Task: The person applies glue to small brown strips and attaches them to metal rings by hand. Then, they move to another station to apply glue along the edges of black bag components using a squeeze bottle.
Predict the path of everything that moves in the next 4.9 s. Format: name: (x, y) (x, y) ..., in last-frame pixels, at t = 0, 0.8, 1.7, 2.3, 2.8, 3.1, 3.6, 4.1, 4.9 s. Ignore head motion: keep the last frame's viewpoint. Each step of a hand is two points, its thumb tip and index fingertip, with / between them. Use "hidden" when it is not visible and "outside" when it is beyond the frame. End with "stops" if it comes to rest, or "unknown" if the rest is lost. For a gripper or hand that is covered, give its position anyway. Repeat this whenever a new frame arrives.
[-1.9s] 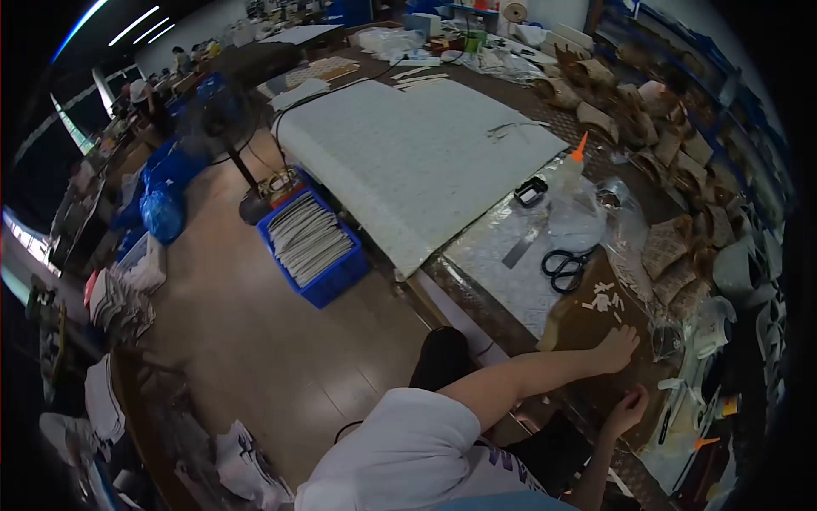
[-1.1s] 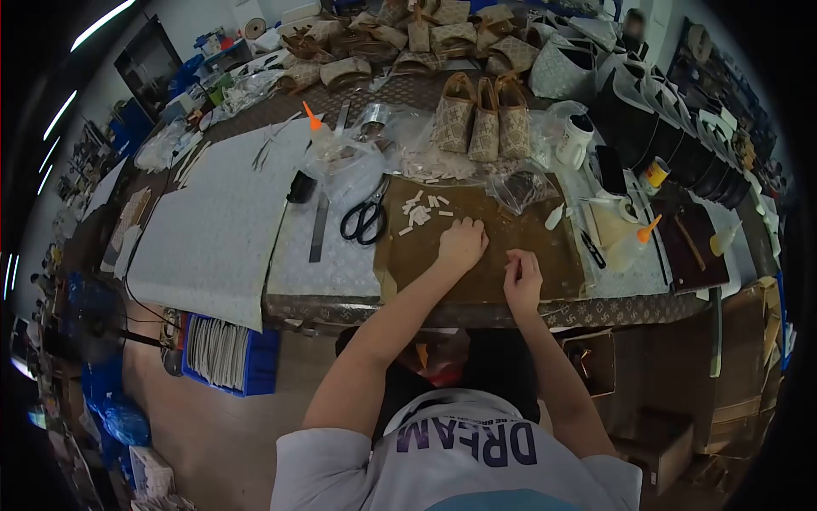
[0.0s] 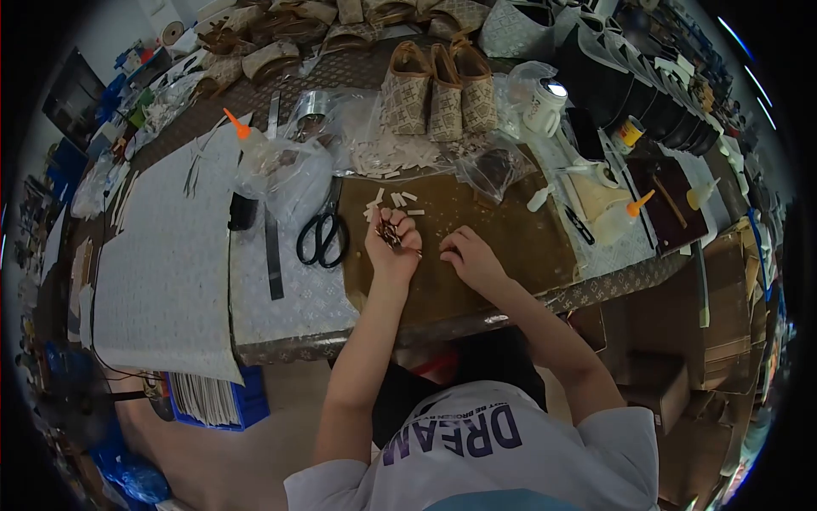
handful of small gold metal fittings: (389, 234) (384, 252) hidden hidden outside outside outside hidden hidden
left hand: (375, 208)/(384, 218) (388, 225)/(396, 237) (670, 376)/(672, 389) (671, 477)/(672, 484) outside outside outside unknown
right hand: (447, 254)/(449, 244) (449, 293)/(463, 279) (698, 425)/(707, 415) (691, 499)/(695, 498) unknown

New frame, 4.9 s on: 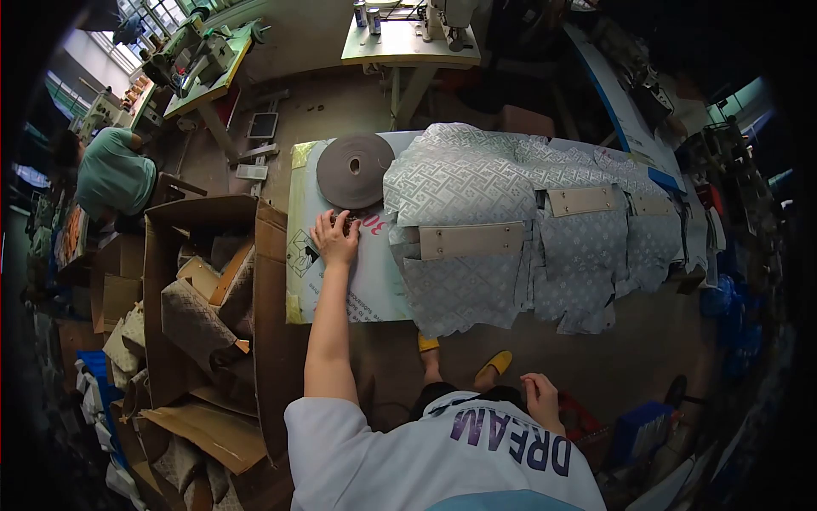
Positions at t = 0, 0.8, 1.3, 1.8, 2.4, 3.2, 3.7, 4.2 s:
left hand: (356, 223)/(346, 214) (365, 228)/(358, 218) (486, 266)/(479, 255) (669, 342)/(669, 338) (680, 289)/(677, 290) (673, 270)/(670, 272) (692, 262)/(691, 263) (686, 275)/(673, 271)
right hand: (529, 381)/(526, 379) (541, 391)/(538, 387) (581, 395)/(578, 391) (645, 451)/(644, 448) (641, 445)/(637, 444) (661, 416)/(656, 417) (671, 406)/(666, 407) (673, 403)/(669, 405)

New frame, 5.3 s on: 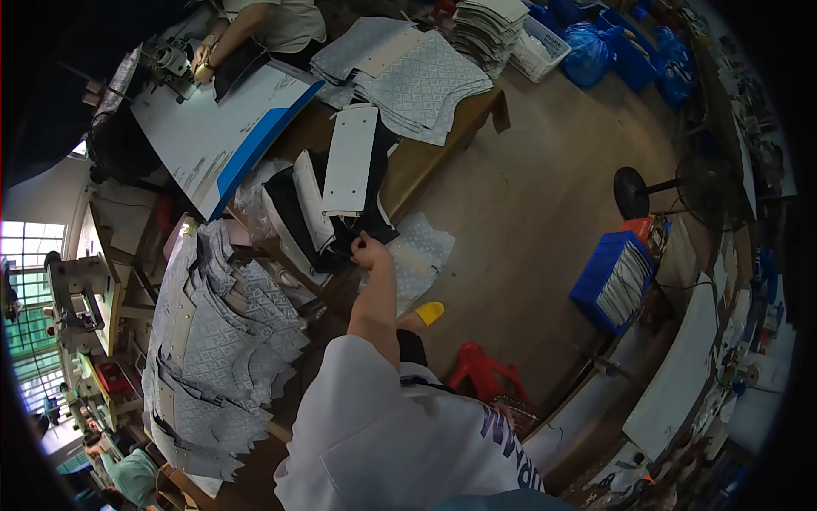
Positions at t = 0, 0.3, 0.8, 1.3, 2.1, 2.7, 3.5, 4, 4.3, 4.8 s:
black bag shell with white trim: (356, 172) (357, 169) (360, 156) (518, 339) outside outside outside outside outside outside
stack of black bag shells with white trim: (304, 217) (304, 206) (279, 182) (557, 326) outside outside outside outside outside outside
left hand: (361, 231)/(362, 240) (362, 230)/(362, 239) (327, 174)/(318, 181) (524, 349)/(515, 341) outside outside outside outside outside outside
right hand: (498, 408)/(497, 407) (497, 412)/(495, 411) (481, 432)/(480, 430) (432, 465)/(432, 461) outside outside outside outside outside outside

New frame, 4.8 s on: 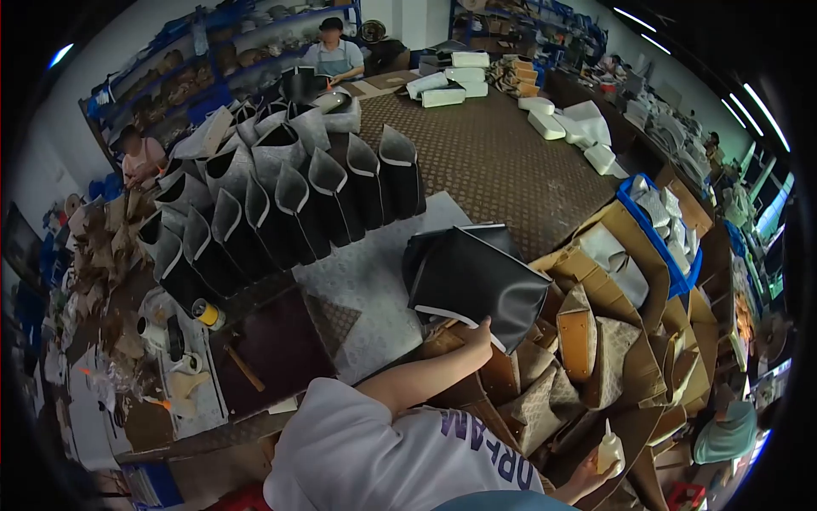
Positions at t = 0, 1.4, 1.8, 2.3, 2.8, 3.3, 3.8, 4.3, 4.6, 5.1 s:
translucent glue squeeze bottle with white nozzle: (610, 454) (376, 226) (353, 215) (307, 230) (307, 236) (302, 246) (326, 252) (320, 245) (335, 245) (331, 245)
black bag shell with white trim: (479, 284) (268, 329) (270, 336) (273, 340) (278, 341) (280, 340) (283, 341) (280, 340) stops
left hand: (487, 318)/(478, 323) (276, 351)/(287, 337) (293, 363)/(295, 362) (300, 361)/(308, 361) (306, 359)/(318, 360) (301, 352)/(324, 353) (302, 355)/(322, 353) (295, 354)/(315, 351) stops
right hand: (626, 439)/(625, 428) (378, 230)/(401, 204) (353, 218)/(372, 195) (300, 238)/(323, 200) (297, 247)/(319, 207) (298, 259)/(304, 218) (321, 255)/(334, 224) (317, 255)/(331, 212) (330, 253)/(354, 218) (324, 252)/(351, 215)

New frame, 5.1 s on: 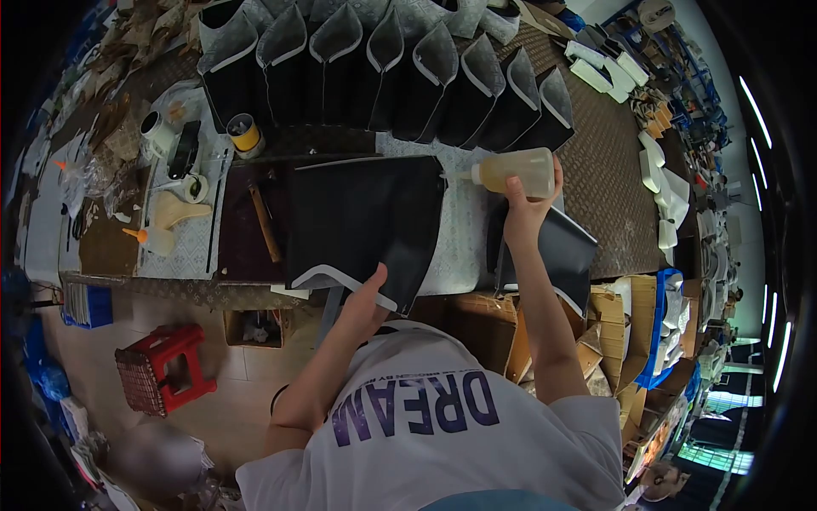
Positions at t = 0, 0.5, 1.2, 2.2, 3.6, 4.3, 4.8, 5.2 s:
translucent glue squeeze bottle with white nozzle: (516, 174) (504, 173) (506, 236) (509, 226) (541, 115) (527, 138) (524, 220) (507, 245)
black bag shell with white trim: (365, 229) (366, 231) (372, 216) (367, 219) (376, 246) (376, 241) (384, 217) (382, 215)
left hand: (379, 263)/(399, 265) (376, 258)/(403, 261) (377, 239)/(412, 236) (367, 245)/(406, 242) (412, 163)/(413, 157) (412, 146)/(414, 141) (403, 119)/(404, 116) (400, 118)/(401, 116)
right hand: (509, 177)/(551, 159) (505, 168)/(521, 160) (515, 236)/(523, 221) (516, 225)/(524, 208) (542, 119)/(572, 93) (521, 141)/(565, 113) (512, 224)/(563, 194) (491, 261)/(545, 207)

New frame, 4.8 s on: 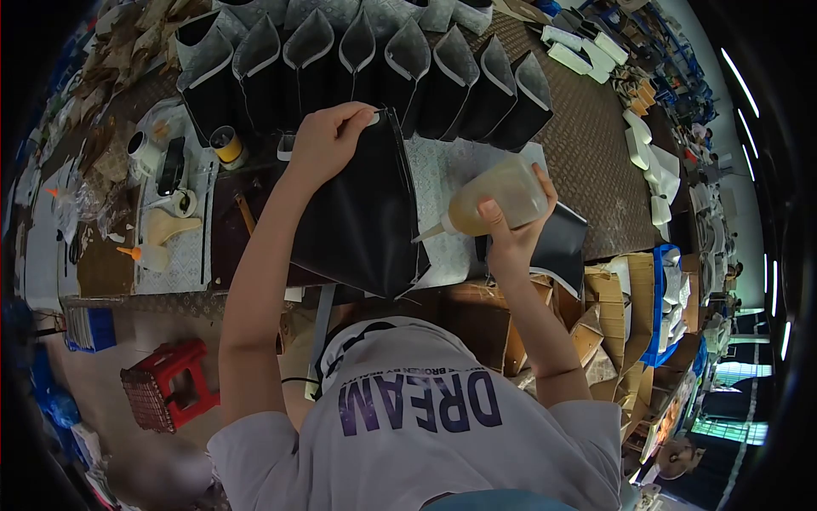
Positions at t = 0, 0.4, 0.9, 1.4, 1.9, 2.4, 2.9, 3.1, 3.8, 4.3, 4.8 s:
translucent glue squeeze bottle with white nozzle: (497, 199) (482, 226) (474, 93) (474, 176) (576, 244) (598, 241) (569, 169) (513, 145) (472, 140) (480, 162) (485, 200)
black bag shell with white trim: (360, 211) (359, 209) (342, 227) (345, 218) (391, 197) (375, 197) (345, 180) (347, 218) (341, 224) (343, 218) (350, 204)
left hand: (370, 114)/(371, 111) (367, 113)/(369, 111) (356, 127)/(357, 128) (348, 117)/(348, 119) (362, 244)/(348, 225) (300, 151)/(315, 149) (325, 215)/(345, 205) (355, 252)/(371, 256) (354, 261)/(375, 268) (364, 260)/(380, 266) (368, 230)/(390, 244)
right hand: (483, 204)/(536, 170) (465, 242)/(519, 185) (464, 97)/(508, 76) (466, 189)/(506, 138) (597, 247)/(577, 229) (617, 246)/(605, 228) (575, 177)/(591, 157) (502, 150)/(545, 127) (456, 138)/(497, 122) (475, 155)/(503, 147) (486, 194)/(505, 187)

